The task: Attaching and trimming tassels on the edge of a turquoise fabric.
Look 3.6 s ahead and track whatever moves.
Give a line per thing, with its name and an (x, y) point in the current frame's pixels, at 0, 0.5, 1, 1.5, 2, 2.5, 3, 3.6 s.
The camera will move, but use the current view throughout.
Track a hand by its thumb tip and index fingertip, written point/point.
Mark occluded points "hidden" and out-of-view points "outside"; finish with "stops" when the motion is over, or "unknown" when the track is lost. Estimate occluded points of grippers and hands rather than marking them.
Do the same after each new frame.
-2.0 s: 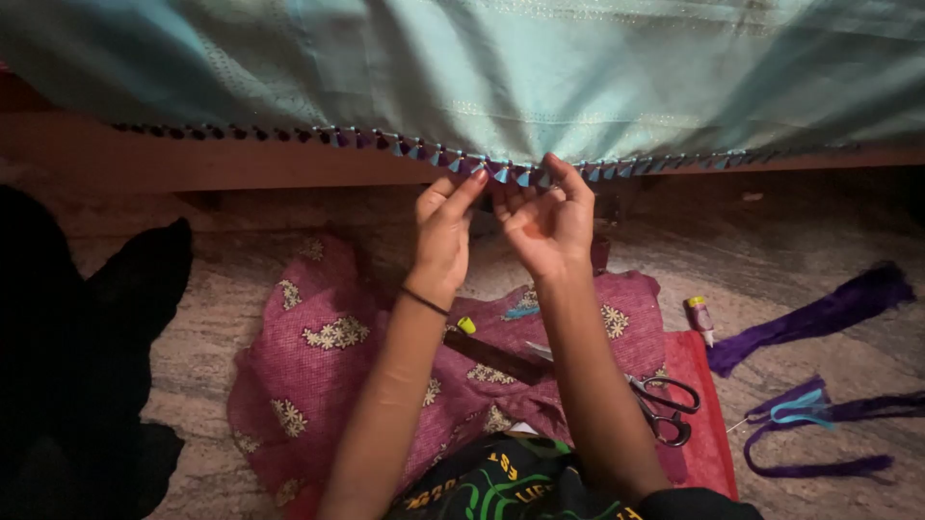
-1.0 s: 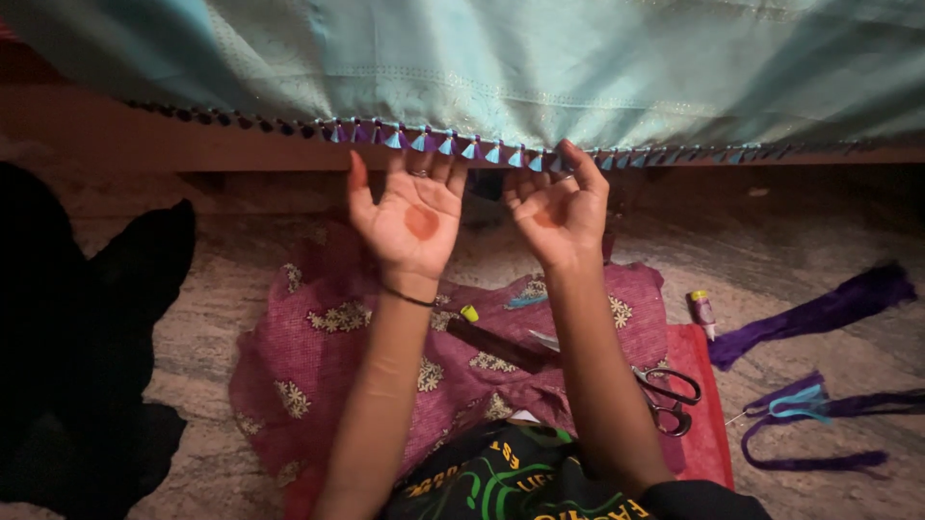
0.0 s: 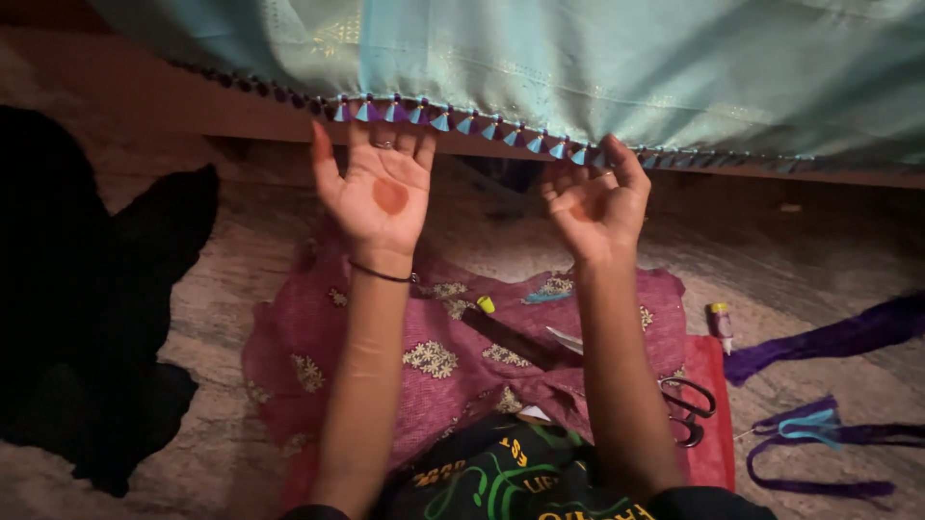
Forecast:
turquoise fabric with tassels: (520, 69) (510, 61) (473, 47) (468, 45) (475, 47) (485, 52) (496, 53) (500, 61)
left hand: (312, 131)/(353, 107) (178, 126)/(211, 115) (21, 77)/(31, 67) (51, 74)/(52, 87) (55, 64)/(53, 79) (72, 71)/(69, 75) (104, 91)/(63, 60) (46, 83)/(52, 75)
right hand: (616, 141)/(592, 140) (619, 144)/(604, 140) (614, 148)/(606, 150) (607, 147)/(605, 155) (605, 147)/(603, 149) (606, 145)/(602, 147) (617, 147)/(610, 149) (599, 141)/(593, 144)

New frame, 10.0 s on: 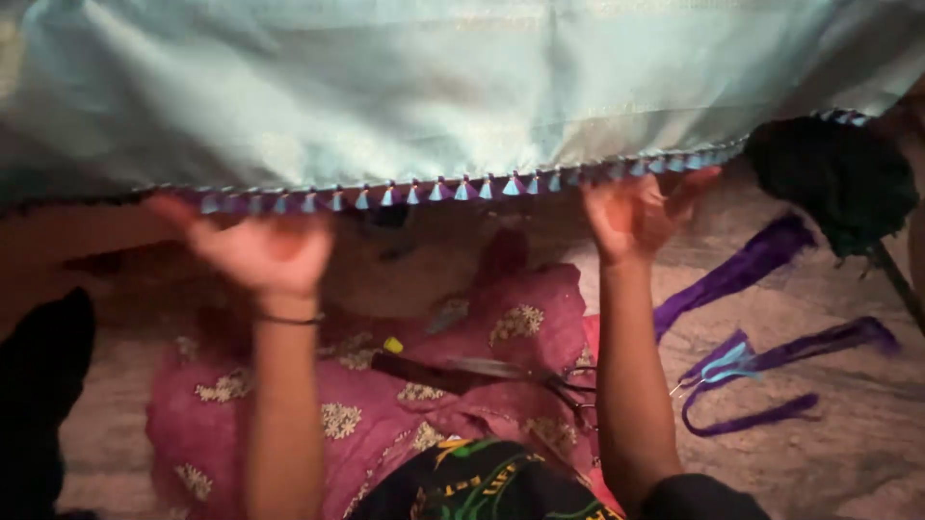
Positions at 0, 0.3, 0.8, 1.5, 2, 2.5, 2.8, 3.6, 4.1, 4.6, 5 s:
left hand: (163, 207)/(260, 136) (250, 192)/(342, 175) (278, 205)/(372, 182) (327, 194)/(427, 167) (346, 200)/(447, 157) (358, 198)/(449, 161) (387, 190)/(468, 160) (197, 248)/(296, 203) (88, 288)/(166, 224) (376, 209)/(445, 182) (342, 219)/(416, 183)
right hand: (723, 174)/(662, 190) (695, 203)/(611, 152) (623, 222)/(543, 156) (622, 213)/(545, 176) (609, 198)/(545, 168) (608, 192)/(562, 196) (632, 196)/(593, 175) (779, 218)/(717, 169) (852, 252)/(781, 172) (623, 213)/(554, 184) (642, 215)/(564, 189)

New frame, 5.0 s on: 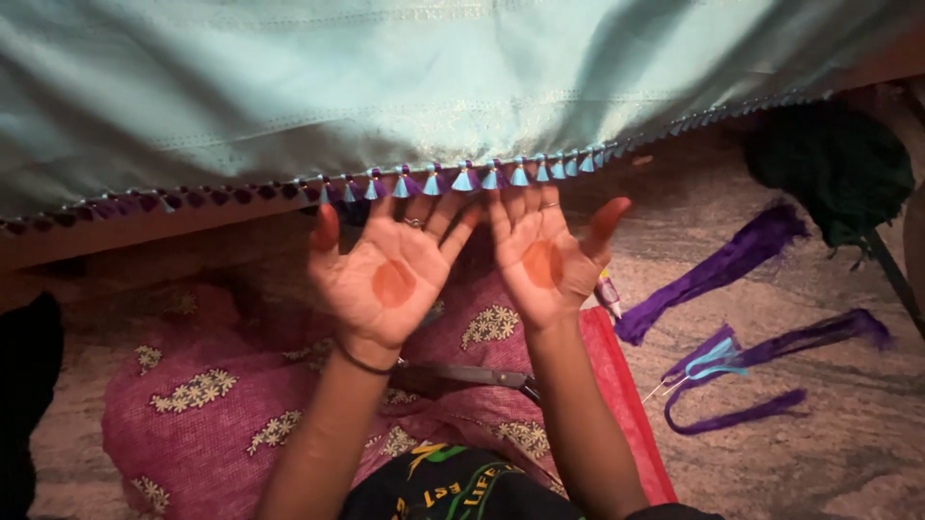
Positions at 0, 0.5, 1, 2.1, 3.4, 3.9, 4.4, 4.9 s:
left hand: (317, 213)/(393, 175) (220, 216)/(325, 199) (68, 251)/(183, 205) outside/(5, 245) outside (239, 205)/(282, 202) (298, 202)/(372, 188) (311, 217)/(409, 164)
right hand: (628, 206)/(549, 180) (714, 220)/(616, 168) (793, 215)/(698, 150) (886, 203)/(819, 126) (919, 181)/(874, 137) (611, 162)/(559, 139) (618, 199)/(544, 151) (637, 224)/(541, 160)

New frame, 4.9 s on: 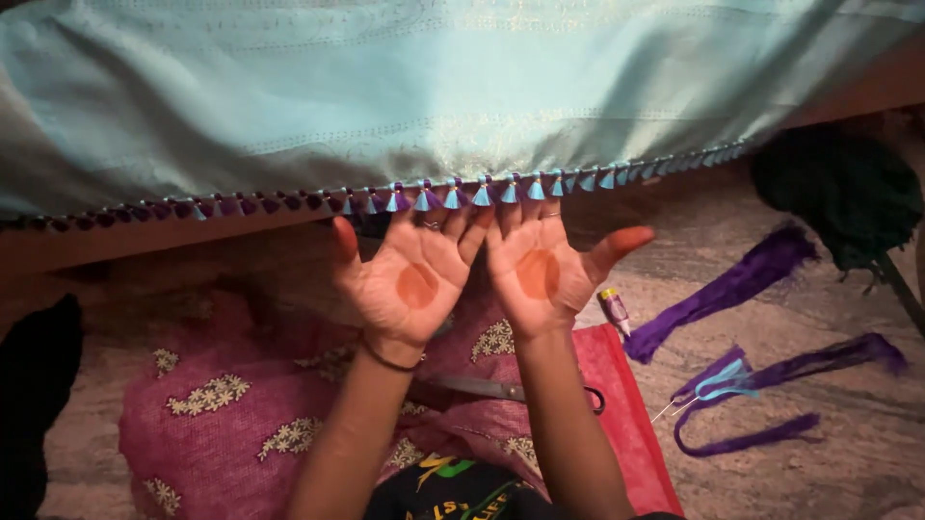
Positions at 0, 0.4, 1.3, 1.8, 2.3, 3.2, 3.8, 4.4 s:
left hand: (329, 225)/(424, 175) (325, 229)/(420, 172) (307, 235)/(409, 173) (315, 239)/(410, 177) (317, 229)/(407, 172) (271, 227)/(347, 188) (250, 228)/(325, 194) (168, 249)/(231, 209)
right hand: (645, 237)/(552, 173) (654, 234)/(553, 178) (663, 238)/(556, 188) (661, 229)/(551, 178) (666, 225)/(557, 162) (665, 202)/(591, 161) (660, 195)/(593, 156) (701, 192)/(652, 154)

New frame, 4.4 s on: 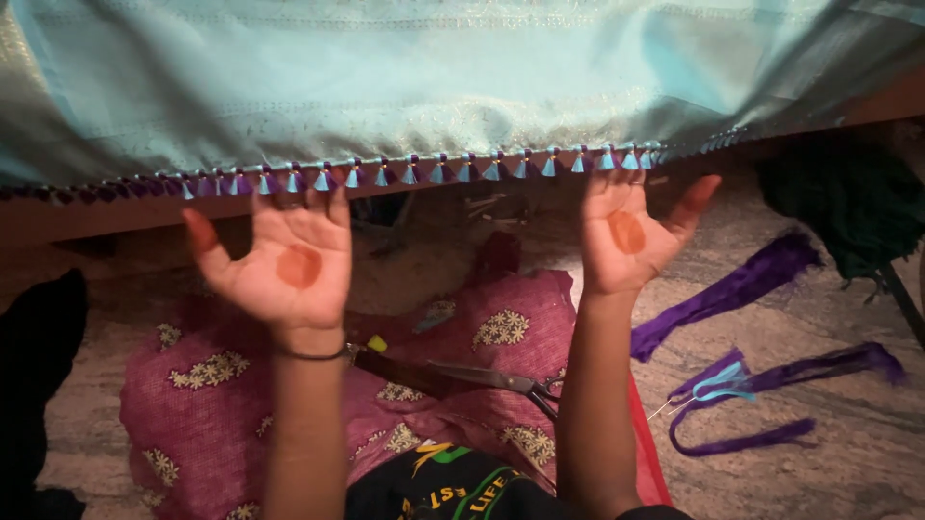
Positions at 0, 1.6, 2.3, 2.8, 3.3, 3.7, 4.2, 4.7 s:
turquoise fabric with tassels: (441, 78) (439, 84) (440, 89) (435, 89) (436, 81) (426, 78) stops
left hand: (180, 219)/(246, 182) outside/(16, 273) unknown
right hand: (716, 190)/(668, 150) (835, 193)/(805, 148) (849, 188)/(821, 144) (887, 189)/(896, 181) (826, 195)/(802, 159) (614, 190)/(571, 165) (555, 185)/(524, 181) (570, 215)/(545, 221)

